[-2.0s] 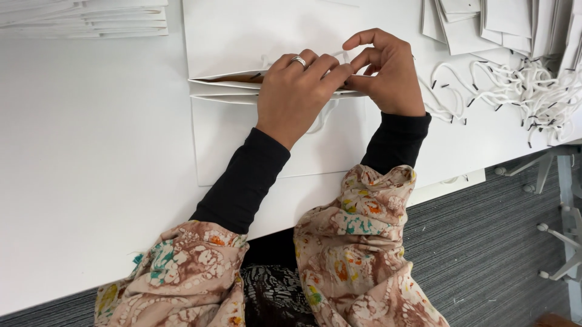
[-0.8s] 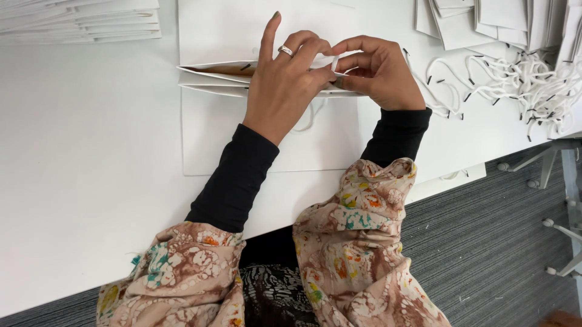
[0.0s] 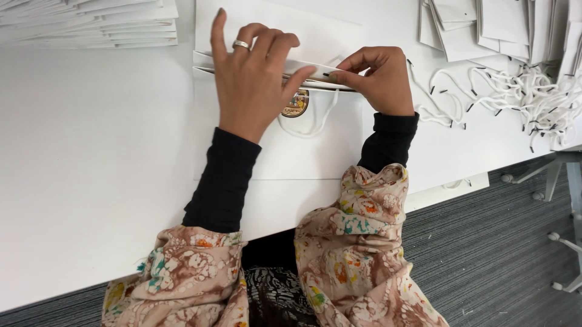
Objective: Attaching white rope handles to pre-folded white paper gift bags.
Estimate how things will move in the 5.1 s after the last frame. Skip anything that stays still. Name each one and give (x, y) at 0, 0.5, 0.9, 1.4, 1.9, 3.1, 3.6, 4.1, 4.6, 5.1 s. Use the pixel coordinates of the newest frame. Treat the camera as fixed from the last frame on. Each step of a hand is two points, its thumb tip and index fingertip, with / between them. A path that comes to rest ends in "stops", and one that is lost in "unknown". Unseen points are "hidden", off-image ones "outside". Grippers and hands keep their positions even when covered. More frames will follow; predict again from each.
white paper gift bag with round logo: (284, 109) (284, 111) (283, 111) (282, 111) (282, 112) (294, 128) (294, 130) (288, 131) (299, 133) (301, 128)
white rope handle with black tips: (335, 60) (336, 56) (335, 53) (335, 53) (334, 54) (313, 55) (326, 12) (304, 27) stops
left hand: (303, 66)/(292, 45) (270, 94)/(254, 65) (272, 94)/(255, 62) (268, 69)/(258, 61) (263, 68)/(256, 64) (284, 102)/(281, 82) (287, 104)/(275, 78) (268, 96)/(270, 79) (280, 95)/(270, 78) (280, 90)/(242, 47)
right hand: (334, 74)/(339, 70) (336, 71)/(341, 69) (335, 69)/(339, 68) (335, 68)/(339, 67) (334, 69)/(339, 67) (313, 68)/(291, 59) (317, 24)/outside (333, 62)/(342, 43) (348, 109)/(351, 85) (347, 122)/(389, 103)

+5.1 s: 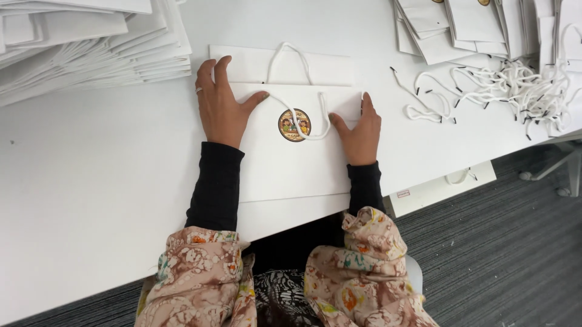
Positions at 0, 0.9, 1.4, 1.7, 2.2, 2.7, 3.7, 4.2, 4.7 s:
white paper gift bag with round logo: (289, 125) (347, 99) outside outside outside outside hidden hidden hidden
white paper gift bag with round logo: (424, 14) (424, 14) (424, 14) (424, 14) (424, 14) (424, 14) (424, 14) outside outside
white rope handle with black tips: (286, 44) outside hidden hidden hidden hidden hidden hidden hidden
left hand: (265, 93)/(228, 60) (256, 120)/(221, 58) (253, 140)/(113, 72) outside outside outside (328, 112)/(303, 67) (327, 102)/(301, 69) (324, 99)/(297, 66)
right hand: (331, 117)/(367, 95) (419, 91)/(433, 63) outside unknown

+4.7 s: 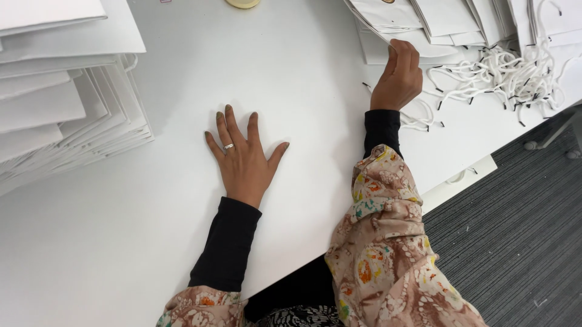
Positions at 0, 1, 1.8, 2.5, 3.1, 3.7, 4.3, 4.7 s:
white paper gift bag with round logo: (384, 13) (299, 108) hidden (263, 148) (269, 139) (264, 127) (264, 133) (261, 132)
white rope handle with black tips: (404, 115) (404, 115) (404, 115) (404, 115) (404, 115) (404, 115) (395, 127) (384, 123)
left hand: (286, 144)/(250, 117) (194, 126)/(186, 105) (230, 128)/(206, 102) (248, 140)/(215, 110) (257, 151)/(210, 102) (245, 135)/(198, 107) (232, 131)/(171, 110) (223, 124)/(176, 111)
right hand: (395, 44)/(395, 44) (476, 67)/(474, 60) (417, 70)/(415, 55) (343, 80)/(354, 57) (327, 110)/(333, 62) (373, 80)/(380, 74) (365, 90)/(368, 94) (373, 71)/(374, 72)

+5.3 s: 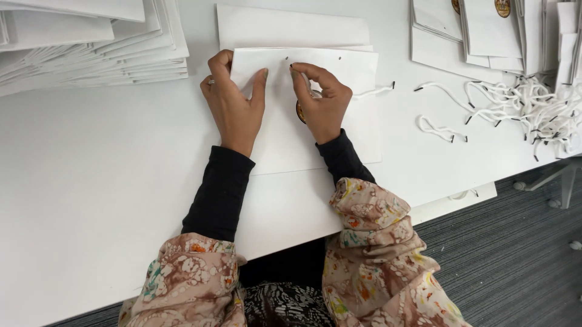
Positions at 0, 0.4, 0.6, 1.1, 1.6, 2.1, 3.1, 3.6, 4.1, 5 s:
white paper gift bag with round logo: (296, 95) (290, 95) (291, 97) (291, 95) (291, 95) (292, 94) (287, 99) (283, 102) stops
white rope handle with black tips: (353, 96) (350, 90) (349, 92) (353, 91) (355, 90) (354, 92) (348, 91) (345, 87) (348, 87) (350, 86)
left hand: (265, 72)/(233, 55) (263, 70)/(233, 46) (266, 72)/(242, 48) (273, 72)/(250, 52) (276, 72)/(255, 57) (272, 73)/(263, 60) (264, 75)/(266, 83) (272, 79)/(264, 81) (271, 78)/(267, 84) (276, 79)/(266, 88)
right hand: (298, 74)/(299, 65) (295, 62)/(296, 55) (291, 69)/(293, 63) (296, 66)/(310, 62) (298, 64)/(311, 52) (297, 69)/(303, 52) (282, 77)/(295, 74) (287, 77)/(289, 71) (282, 76)/(291, 73) (272, 88)/(293, 74)

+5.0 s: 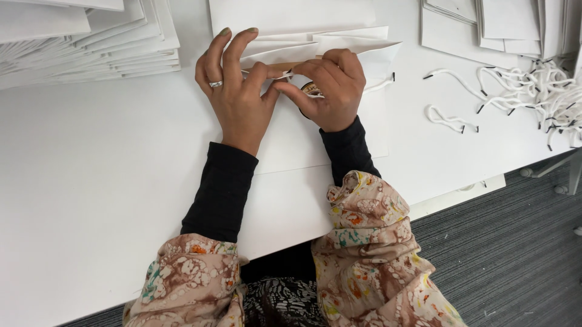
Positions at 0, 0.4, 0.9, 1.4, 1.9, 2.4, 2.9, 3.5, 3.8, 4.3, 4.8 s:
white paper gift bag with round logo: (289, 102) (290, 97) (288, 98) (290, 96) (292, 99) (306, 96) (306, 97) (303, 96) (302, 99) stops
white rope handle with black tips: (364, 89) (354, 93) (357, 92) (357, 94) (356, 98) (342, 98) (335, 98) (333, 88) (332, 91) (332, 92) (339, 74)
left hand: (279, 72)/(269, 82) (273, 73)/(266, 90) (278, 74)/(269, 90) (280, 75)/(270, 91) (280, 77)/(274, 92) (275, 70)/(278, 71) (273, 69)/(277, 68) (273, 75)/(272, 63) (271, 78)/(273, 52) stops
right hand: (275, 84)/(298, 68) (266, 94)/(283, 67) (287, 73)/(286, 64) (292, 66)/(306, 61) (293, 63)/(310, 52) (395, 37)/(394, 42) (394, 74)/(394, 83) (386, 78)/(388, 70) (387, 75)/(386, 74) (385, 80)/(387, 68) (403, 64)/(411, 47)

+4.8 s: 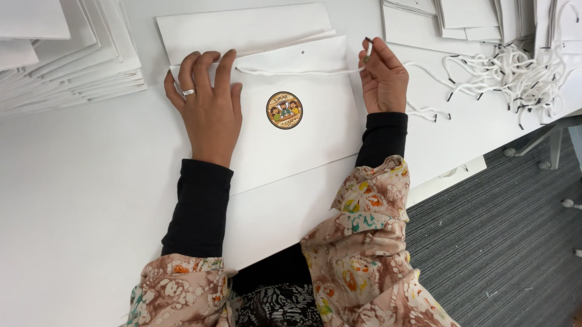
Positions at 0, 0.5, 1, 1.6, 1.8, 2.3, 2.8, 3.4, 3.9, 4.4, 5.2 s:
white rope handle with black tips: (307, 73) (297, 102) (297, 104) (296, 105) stops
left hand: (239, 84)/(232, 55) (238, 82)/(235, 61) (239, 83)/(237, 64) (239, 80)/(240, 73) (237, 80)/(239, 74) (237, 84)/(242, 79) (237, 82)/(243, 84) (238, 81)/(244, 83) (238, 81)/(243, 81) (239, 79)/(248, 77) (244, 80)/(231, 75)
right hand: (367, 58)/(373, 40) (317, 63)/(312, 48) (315, 58)/(314, 52) (308, 60)/(309, 56) (309, 62)/(309, 55) (311, 59)/(312, 56) (307, 61)/(311, 51) (309, 67)/(305, 59) (304, 71)/(309, 54) (304, 70)/(313, 58) (301, 74)/(317, 58)

